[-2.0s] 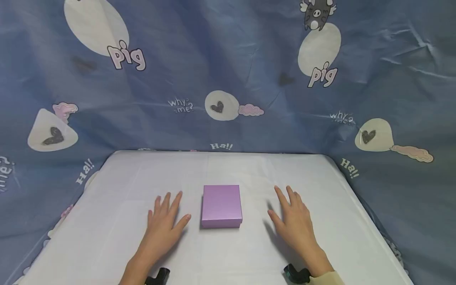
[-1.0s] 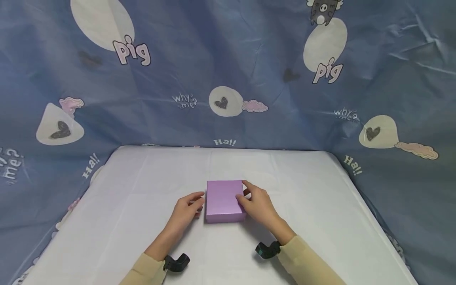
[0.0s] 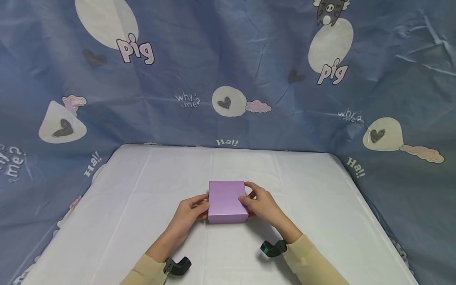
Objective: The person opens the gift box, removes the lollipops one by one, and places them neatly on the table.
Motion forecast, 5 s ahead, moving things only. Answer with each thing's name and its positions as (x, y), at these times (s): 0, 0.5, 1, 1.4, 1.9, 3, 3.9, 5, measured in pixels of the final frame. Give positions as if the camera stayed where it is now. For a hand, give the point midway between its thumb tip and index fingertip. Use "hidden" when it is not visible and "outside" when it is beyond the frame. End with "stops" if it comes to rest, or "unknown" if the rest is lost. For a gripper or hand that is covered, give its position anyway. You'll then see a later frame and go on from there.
purple gift box lid: (228, 199) (228, 199) (228, 198) (228, 197) (227, 195) (223, 182) (212, 182) (195, 180)
left hand: (205, 200) (205, 200) (205, 199) (205, 199) (204, 196) (199, 185) (188, 186) (169, 184)
right hand: (236, 190) (237, 189) (237, 189) (237, 188) (237, 185) (235, 179) (227, 185) (210, 184)

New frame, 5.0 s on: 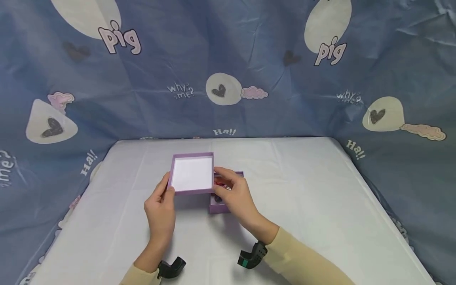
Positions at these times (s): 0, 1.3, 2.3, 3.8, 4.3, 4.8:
purple gift box lid: (192, 173) (158, 191) (156, 196) stops
left hand: (166, 179) (128, 194) (128, 197) (150, 175) (182, 179) (201, 186)
right hand: (208, 177) (171, 194) (168, 200) (169, 191) (192, 181) (211, 177)

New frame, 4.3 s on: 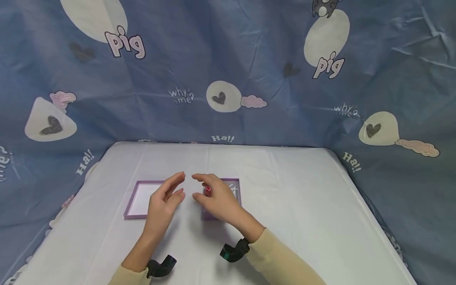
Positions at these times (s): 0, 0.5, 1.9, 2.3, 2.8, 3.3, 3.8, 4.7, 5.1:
red lollipop: (208, 189) (208, 189) (211, 190) (212, 190) (212, 191) (215, 188) (220, 179) (245, 174) (250, 179)
left hand: (179, 183) (197, 191) (202, 199) stops
right hand: (188, 185) (207, 182) (215, 186) (217, 187) (218, 187) (219, 186) (227, 179) (249, 176) (255, 179)

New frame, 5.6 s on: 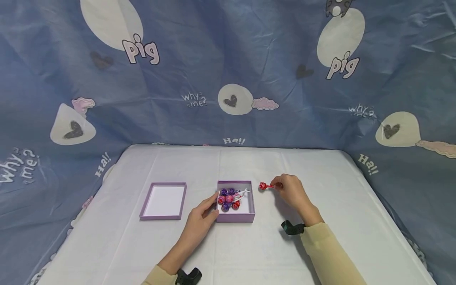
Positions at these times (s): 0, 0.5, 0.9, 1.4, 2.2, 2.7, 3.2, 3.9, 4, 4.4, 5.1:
right hand: (271, 187) (269, 190) (268, 191) (269, 192) (271, 193) (271, 191) (271, 185) (253, 184) (250, 185) (241, 190) (237, 197)

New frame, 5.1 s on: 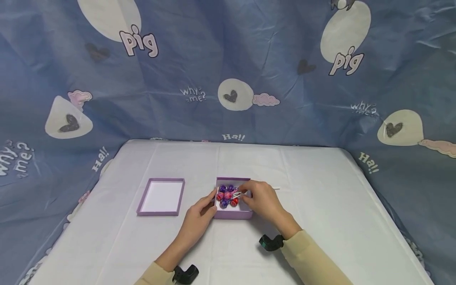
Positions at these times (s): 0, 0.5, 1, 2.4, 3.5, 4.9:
purple lollipop: (224, 203) (224, 203) (224, 204) (227, 205) (230, 196) (261, 185)
right hand: (235, 194) (235, 196) (234, 198) (236, 196) (240, 187) (271, 182)

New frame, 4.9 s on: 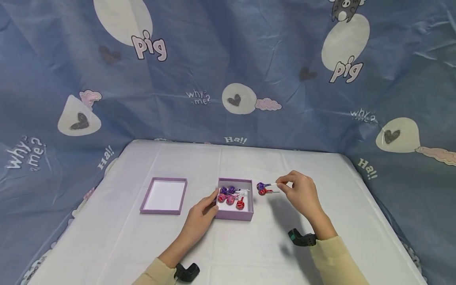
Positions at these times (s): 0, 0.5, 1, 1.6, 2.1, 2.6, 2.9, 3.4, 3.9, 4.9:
purple lollipop: (263, 186) (267, 193) (267, 197) stops
right hand: (273, 184) (276, 190) (276, 195) (275, 196) (275, 200) (275, 202) (274, 202) (274, 201) (273, 200) (278, 191)

